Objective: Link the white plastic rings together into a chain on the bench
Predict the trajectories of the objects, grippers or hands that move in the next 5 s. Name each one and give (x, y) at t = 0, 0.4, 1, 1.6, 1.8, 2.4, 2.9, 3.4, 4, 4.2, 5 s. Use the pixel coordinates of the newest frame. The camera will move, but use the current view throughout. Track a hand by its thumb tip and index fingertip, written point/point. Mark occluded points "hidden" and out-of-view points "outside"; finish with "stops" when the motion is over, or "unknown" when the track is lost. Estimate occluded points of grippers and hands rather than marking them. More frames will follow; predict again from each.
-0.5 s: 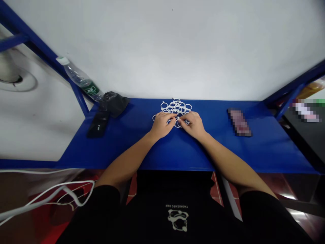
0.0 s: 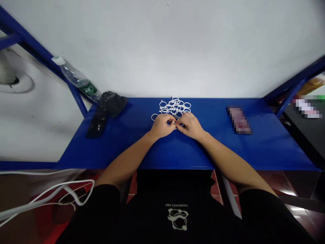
white plastic ring: (174, 125) (174, 127) (172, 126) (171, 126) (171, 126) (172, 135) stops
white plastic ring: hidden hidden hidden hidden (190, 124) (192, 123) (178, 124) (178, 125) (178, 134) (179, 135) (180, 136)
white plastic ring: (155, 117) (155, 117) (155, 117) (155, 117) (155, 117) (155, 117) (155, 117) (155, 117) (157, 115) (157, 114) (174, 120)
left hand: (172, 123)/(174, 123) (171, 123)/(173, 124) (169, 121)/(173, 122) (168, 123)/(173, 124) (169, 124)/(173, 124) (176, 127)/(178, 126) (176, 123)/(177, 126) (177, 123)/(178, 126) (167, 116)/(167, 117) (161, 114)/(160, 112) (174, 118)/(175, 117)
right hand: (175, 124)/(175, 126) (174, 125)/(175, 128) (175, 125)/(176, 125) (184, 123)/(180, 122) (189, 121)/(184, 119) (194, 120)/(189, 119) (181, 123)/(179, 123) (183, 124)/(179, 126) (181, 131)/(176, 133) (180, 132)/(175, 134) (177, 126)/(174, 122)

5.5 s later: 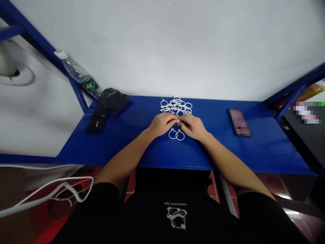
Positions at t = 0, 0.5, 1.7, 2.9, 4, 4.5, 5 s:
white plastic ring: (177, 123) (177, 126) (178, 127) (178, 128) (177, 136) stops
white plastic ring: hidden hidden hidden (186, 120) (179, 121) (178, 124) (179, 126)
left hand: (176, 120)/(177, 121) (177, 121)/(178, 122) (179, 123)/(179, 124) (180, 126)/(181, 126) (178, 126)/(180, 118) (177, 121)/(176, 123) (181, 125)/(177, 127)
right hand: (180, 124)/(176, 121) (180, 126)/(179, 127) (181, 128)/(183, 129) (191, 119)/(186, 118) (184, 125)/(183, 126) (182, 124)/(179, 123) (185, 124)/(182, 128)

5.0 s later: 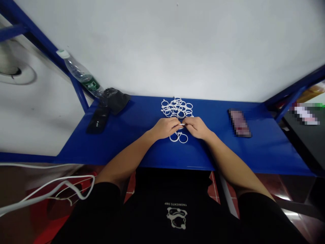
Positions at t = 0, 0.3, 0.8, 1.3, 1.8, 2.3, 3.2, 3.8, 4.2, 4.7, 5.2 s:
white plastic ring: (180, 125) (177, 123) (176, 134) (179, 137) stops
white plastic ring: hidden (188, 124) (189, 124) (182, 122) (181, 125) (184, 126) (187, 133) hidden hidden hidden hidden
white plastic ring: hidden hidden hidden hidden hidden hidden hidden (182, 125) (177, 128) stops
left hand: (182, 125)/(178, 127) (179, 125)/(176, 126) (182, 132)/(178, 133) (179, 124)/(181, 118) (180, 126)/(175, 128) (181, 126)/(176, 128) (182, 131)/(178, 132) (180, 128)/(181, 126) (179, 126)/(181, 126) (176, 126)/(181, 126) (172, 125)/(176, 126)
right hand: (186, 125)/(183, 128) (190, 122)/(185, 116) (187, 123)/(185, 119) (185, 123)/(181, 123) (183, 128)/(179, 127) (189, 124)/(181, 121) (193, 129)/(186, 131) (185, 124)/(187, 126) (180, 126)/(182, 127) (180, 125)/(181, 127) (191, 116)/(189, 115)

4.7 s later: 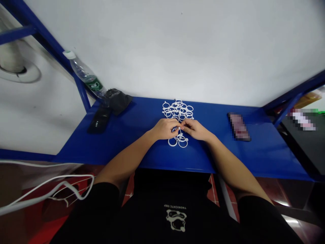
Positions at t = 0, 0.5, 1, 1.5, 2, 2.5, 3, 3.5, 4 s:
white plastic ring: hidden (189, 116) (189, 117) (190, 119) (187, 124) (186, 127) (189, 127) (189, 123) (197, 119)
left hand: (177, 128)/(182, 128) (173, 126)/(177, 128) (173, 125)/(177, 130) (178, 128)/(182, 128) (171, 119)/(174, 118) (172, 119)/(172, 119) (176, 118)/(175, 117) (173, 119)/(177, 118) (171, 121)/(176, 125)
right hand: (181, 127)/(182, 129) (191, 118)/(190, 118) (192, 120)/(187, 116) (190, 118)/(188, 116) (189, 121)/(185, 120) (190, 125)/(185, 125) (190, 124)/(182, 124) (193, 119)/(186, 118) (196, 117)/(193, 113)

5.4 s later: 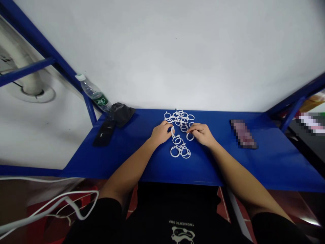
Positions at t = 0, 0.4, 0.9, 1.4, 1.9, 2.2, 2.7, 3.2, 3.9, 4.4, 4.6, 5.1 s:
white plastic ring: (190, 136) (189, 139) (185, 142) (185, 142) (185, 142) (185, 142) (185, 142) (185, 142) hidden hidden hidden hidden
white plastic ring: hidden hidden hidden (170, 123) (170, 123) (170, 124) (171, 125) (182, 137) (183, 136) (183, 136) (183, 136) hidden
white plastic ring: hidden hidden hidden hidden hidden hidden hidden hidden (173, 124) (171, 126) (172, 126) (176, 135)
left hand: (173, 130)/(173, 127) (171, 130)/(171, 127) (170, 125)/(173, 121) (168, 123)/(171, 117) (171, 124)/(171, 124) (170, 125)/(173, 124) (167, 127)/(174, 128) (176, 135)/(182, 137) (172, 128)/(175, 128) (175, 127)/(175, 125) (172, 126)/(176, 122) (176, 136)/(180, 133)
right hand: (193, 131)/(187, 134) (190, 135)/(182, 136) (189, 131)/(186, 131) (194, 130)/(189, 127) (193, 128)/(189, 128) (191, 129)/(187, 124) (192, 125)/(187, 122) (194, 127)/(186, 123) (192, 134)/(183, 132) (187, 130)/(183, 123) (188, 130)/(185, 124) (191, 128)/(189, 124)

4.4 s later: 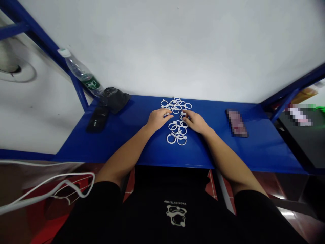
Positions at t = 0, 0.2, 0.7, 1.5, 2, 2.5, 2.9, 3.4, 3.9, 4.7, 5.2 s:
white plastic ring: (168, 115) (168, 114) (172, 123) stops
white plastic ring: (183, 117) (185, 117) (183, 117) (183, 117) (183, 117) (183, 117) (185, 117) (185, 119) (187, 126) stops
left hand: (171, 115)/(171, 113) (169, 114)/(173, 111) (172, 124)/(177, 122) (161, 114)/(164, 112) (165, 117)/(168, 114) (167, 117)/(168, 116) (168, 118)/(169, 116) (169, 115)/(170, 115) (169, 115)/(171, 115) (167, 119)/(169, 117) (167, 117)/(172, 115)
right hand: (184, 118)/(180, 111) (184, 119)/(182, 113) (188, 116)/(186, 112) (189, 115)/(187, 115) (190, 120)/(187, 122) (191, 116)/(184, 114) (187, 117)/(183, 115) (185, 117)/(185, 118) (190, 110)/(189, 106) (190, 114)/(183, 113) (192, 115)/(186, 113)

